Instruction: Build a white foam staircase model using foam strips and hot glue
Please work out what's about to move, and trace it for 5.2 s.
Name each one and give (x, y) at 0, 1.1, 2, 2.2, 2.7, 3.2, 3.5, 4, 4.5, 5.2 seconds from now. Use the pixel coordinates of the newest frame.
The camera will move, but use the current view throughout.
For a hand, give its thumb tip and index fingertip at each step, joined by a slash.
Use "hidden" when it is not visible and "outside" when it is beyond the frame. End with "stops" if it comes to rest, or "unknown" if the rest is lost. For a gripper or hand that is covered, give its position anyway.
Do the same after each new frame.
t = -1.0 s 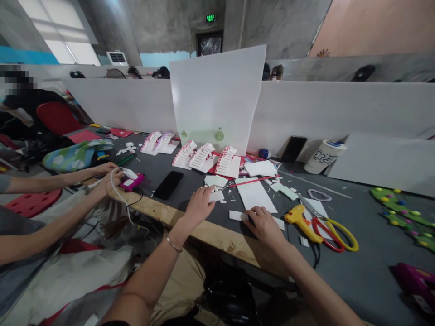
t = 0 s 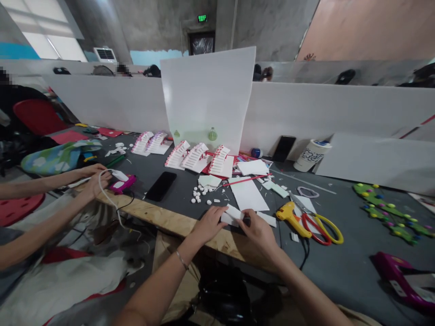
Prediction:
white foam strip: (235, 212) (231, 212) (232, 225) (234, 222) (236, 215) stops
small white foam piece: hidden hidden (220, 205) (216, 185) (217, 193) (218, 202) (218, 202) (216, 202) (213, 201) hidden
left hand: (226, 226)/(229, 209) (191, 153)/(193, 152) (214, 205)/(217, 206) (212, 187)/(217, 184) (228, 229)/(229, 222) (220, 213)/(221, 206) (221, 214)/(221, 204) (217, 207)/(216, 202) (216, 206)/(216, 207) (230, 235)/(237, 223)
right hand: (240, 219)/(242, 215) (239, 219)/(236, 214) (242, 234)/(237, 225) (243, 230)/(240, 223) (245, 225)/(241, 211) (240, 221)/(236, 222) (228, 217)/(228, 213) (229, 223)/(231, 233) (165, 304)/(167, 299) (254, 208)/(248, 203)

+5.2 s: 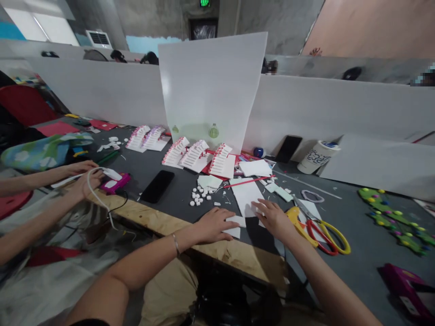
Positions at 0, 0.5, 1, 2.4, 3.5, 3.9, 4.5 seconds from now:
white foam strip: (233, 233) (233, 233) (233, 233) (225, 227) (243, 193) (255, 218) (254, 224)
white foam strip: (237, 221) (228, 214) stops
white foam strip: (272, 227) (272, 227) (272, 227) (284, 237) (266, 226) (280, 231) (272, 229)
red pipe cleaner: (247, 181) (245, 182) (286, 187) (263, 180) stops
left hand: (231, 241)/(239, 228) (225, 239)/(225, 223) (227, 243)/(230, 222) (220, 234)/(222, 221) (238, 199)/(241, 191) (248, 223)/(256, 210) (244, 229)/(249, 222)
right hand: (257, 213)/(250, 207) (249, 193)/(242, 189) (256, 181)/(254, 177) (281, 241)/(278, 230) (268, 231)/(261, 222) (282, 240)/(272, 222) (267, 234)/(269, 223)

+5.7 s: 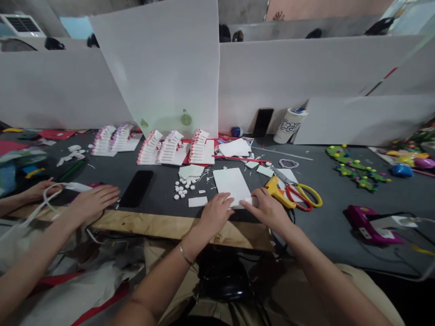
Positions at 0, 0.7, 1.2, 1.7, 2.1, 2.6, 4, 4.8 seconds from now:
white foam strip: (238, 205) (226, 211) stops
white foam strip: (253, 202) (242, 205) (241, 205) (243, 205) (245, 199) (229, 197) (226, 202) (227, 202)
left hand: (229, 210)/(233, 202) (192, 170)/(188, 165) (178, 154)/(177, 155) unknown
right hand: (244, 202)/(251, 200) (247, 197)/(245, 201) (248, 199)/(248, 203) (252, 200)/(249, 205) (251, 196)/(248, 197) (235, 195)/(231, 194) (234, 204)/(228, 199) (233, 198)/(232, 201)

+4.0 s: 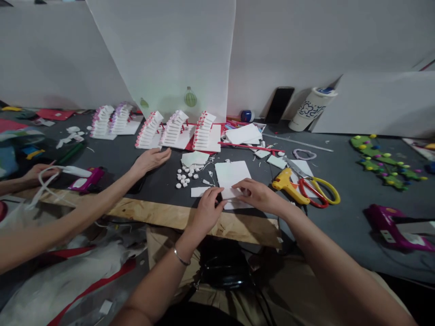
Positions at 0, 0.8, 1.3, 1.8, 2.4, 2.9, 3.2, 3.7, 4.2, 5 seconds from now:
white foam strip: (230, 193) (231, 193) (341, 144) (248, 171) (229, 194) stops
left hand: (224, 200)/(224, 189) (223, 203)/(222, 185) (221, 202)/(221, 185) (224, 205)/(223, 187) (225, 205)/(222, 185) (224, 205)/(221, 185) (225, 205)/(222, 185) (227, 195)/(230, 182) (229, 200)/(232, 185) (226, 197)/(228, 180)
right hand: (239, 195)/(233, 190) (238, 189)/(237, 191) (331, 147)/(322, 150) (256, 172)/(255, 173) (238, 189)/(236, 192) (238, 189)/(235, 191) (239, 188)/(235, 190) (239, 189)/(234, 191) (238, 189)/(234, 191) (287, 193)/(287, 186)

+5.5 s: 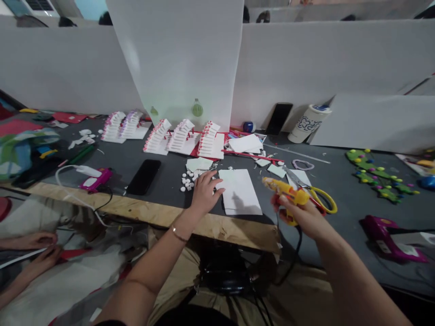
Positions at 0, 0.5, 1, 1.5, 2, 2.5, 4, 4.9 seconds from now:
yellow hot glue gun: (288, 193) (262, 206) (238, 218) (237, 216) (237, 217) (237, 217) (250, 209) (237, 213)
white foam strip: (224, 186) (228, 199) (228, 192) (229, 189) (229, 190) (229, 190) (225, 188) (227, 187)
left hand: (223, 192)/(223, 185) (228, 205)/(227, 195) (222, 203)/(223, 188) (223, 202)/(222, 187) (222, 202)/(223, 188) (222, 201)/(222, 189) stops

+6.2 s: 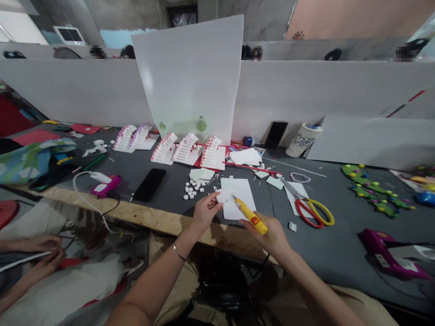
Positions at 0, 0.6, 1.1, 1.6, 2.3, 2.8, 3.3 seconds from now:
yellow hot glue gun: (251, 216) (256, 211) (271, 201) (267, 205) (272, 208) stops
white foam strip: (228, 196) (228, 196) (232, 208) (232, 202) (226, 192) (230, 202) (230, 203)
left hand: (221, 205)/(220, 194) (221, 204)/(220, 195) (232, 219)/(230, 205) (224, 204)/(226, 202) (219, 195)/(220, 191) (224, 204)/(227, 199) (225, 194)/(227, 194)
right hand: (242, 220)/(251, 226) (247, 215)/(255, 223) (263, 209)/(275, 208) (268, 213)/(271, 199) (246, 216)/(235, 206) stops

